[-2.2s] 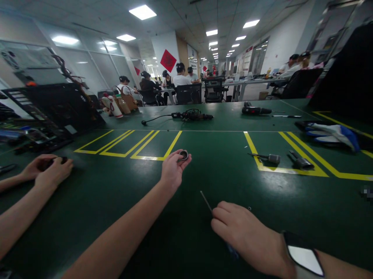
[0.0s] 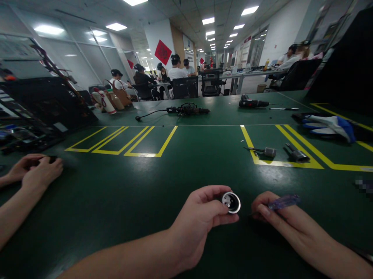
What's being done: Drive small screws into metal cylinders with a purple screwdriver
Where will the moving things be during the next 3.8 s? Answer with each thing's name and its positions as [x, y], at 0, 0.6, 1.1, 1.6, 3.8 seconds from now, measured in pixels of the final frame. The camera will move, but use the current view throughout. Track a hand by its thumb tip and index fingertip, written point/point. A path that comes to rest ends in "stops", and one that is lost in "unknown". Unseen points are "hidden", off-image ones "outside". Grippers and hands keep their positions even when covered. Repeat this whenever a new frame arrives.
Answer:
purple screwdriver: [277, 205] [275, 209] [275, 223] [280, 223] [295, 253]
right hand: [258, 207]/[253, 217] [257, 209]/[251, 220] [256, 223]/[252, 232] [260, 222]/[254, 228] [265, 224]/[253, 224]

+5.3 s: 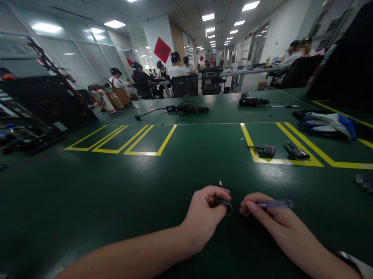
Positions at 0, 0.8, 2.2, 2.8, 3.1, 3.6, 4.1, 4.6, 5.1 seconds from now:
metal cylinder: [224, 203] [223, 195] [231, 208] [194, 165] [193, 166] [205, 188] [197, 181] [192, 168] [194, 171]
purple screwdriver: [266, 205] [272, 193] [281, 250] [255, 211] [226, 175] [235, 167] [233, 167] [222, 181] [225, 185]
left hand: [228, 210]/[233, 202] [225, 198]/[226, 185] [232, 206]/[234, 198] [198, 171]/[197, 162] [203, 172]/[197, 163] [217, 197]/[209, 187] [211, 200]/[204, 182] [198, 175]/[198, 168] [200, 176]/[201, 164]
right hand: [246, 203]/[242, 214] [257, 188]/[250, 195] [257, 236]/[239, 232] [234, 212]/[229, 216] [222, 164]/[209, 177] [226, 160]/[224, 167] [222, 161]/[223, 172] [211, 174]/[215, 187] [214, 181]/[218, 198]

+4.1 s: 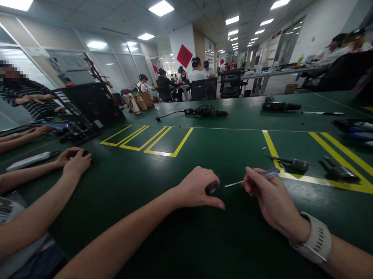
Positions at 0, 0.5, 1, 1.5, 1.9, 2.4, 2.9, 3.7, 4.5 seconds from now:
metal cylinder: [212, 188] [207, 173] [209, 177] [213, 178] stops
purple screwdriver: [254, 179] [240, 192] [244, 198] [248, 194] [242, 201] [241, 208] [239, 208] [240, 200] [238, 203]
left hand: [226, 211]/[219, 189] [213, 181]/[214, 174] [215, 183]/[217, 170] [216, 191]/[220, 169] [217, 183]/[220, 170] [215, 181]/[219, 171] [214, 181]/[219, 171] [214, 186]/[218, 168] [216, 181]/[219, 171]
right hand: [242, 170]/[242, 182] [228, 183]/[232, 198] [231, 191]/[234, 210] [236, 188]/[232, 197] [229, 197]/[227, 203] [229, 206]/[224, 207] [228, 208]/[222, 206] [227, 198]/[225, 200] [227, 202]/[224, 202]

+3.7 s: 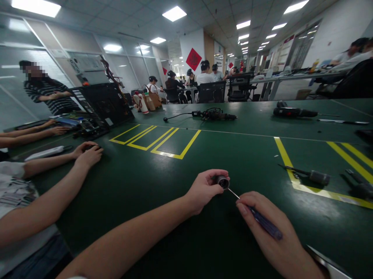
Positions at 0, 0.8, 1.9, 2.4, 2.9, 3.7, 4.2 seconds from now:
metal cylinder: [223, 182] [223, 185] [220, 181] [217, 185] [218, 186] [219, 190] [219, 191]
purple screwdriver: [254, 212] [252, 215] [263, 215] [260, 203] [258, 215] [258, 209] [256, 202]
left hand: [224, 193]/[228, 174] [226, 188]/[229, 178] [227, 191]/[223, 177] [228, 192]/[221, 185] [231, 193]/[224, 188] [230, 194]/[226, 194] [231, 196]/[225, 195]
right hand: [240, 209]/[237, 210] [239, 213]/[235, 212] [248, 209]/[245, 214] [254, 197]/[243, 205] [247, 210]/[240, 212] [247, 200]/[240, 207] [250, 194]/[244, 202]

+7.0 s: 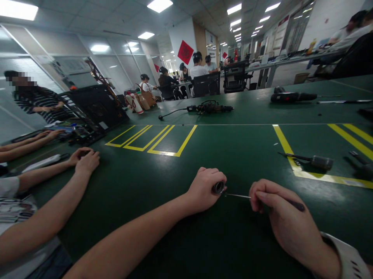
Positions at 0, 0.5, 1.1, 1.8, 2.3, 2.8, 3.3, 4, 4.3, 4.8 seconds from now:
purple screwdriver: [265, 201] [261, 196] [262, 202] [248, 205] [253, 194] [251, 194] [250, 194] [248, 190] stops
left hand: [224, 188]/[223, 187] [227, 192]/[226, 189] [226, 190]/[221, 181] [218, 188]/[222, 190] stops
right hand: [253, 191]/[253, 204] [251, 189]/[250, 199] [250, 193]/[247, 206] [237, 201]/[233, 208] [242, 186]/[235, 193] [240, 186]/[233, 193] [241, 185]/[234, 192] [244, 181]/[238, 187] [241, 184]/[234, 191] [243, 181]/[236, 188]

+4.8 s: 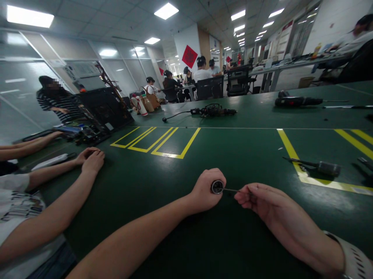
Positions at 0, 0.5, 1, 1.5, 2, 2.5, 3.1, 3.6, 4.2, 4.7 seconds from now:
purple screwdriver: [252, 194] [253, 194] [264, 192] [265, 193] [270, 194] [274, 195] [247, 212] [253, 194] [252, 192] [255, 202]
left hand: [219, 190]/[222, 191] [217, 190]/[222, 190] [225, 191]/[227, 190] [225, 195]/[229, 193] [229, 195]/[229, 191] [230, 194]/[228, 186] [223, 191]/[225, 191] stops
right hand: [248, 184]/[241, 192] [253, 183]/[247, 192] [256, 182]/[254, 196] [256, 185]/[255, 196] [259, 184]/[261, 198] [266, 183]/[268, 199] [242, 214]/[232, 213] [246, 187]/[240, 192] [247, 186]/[245, 188] [241, 198]/[238, 203]

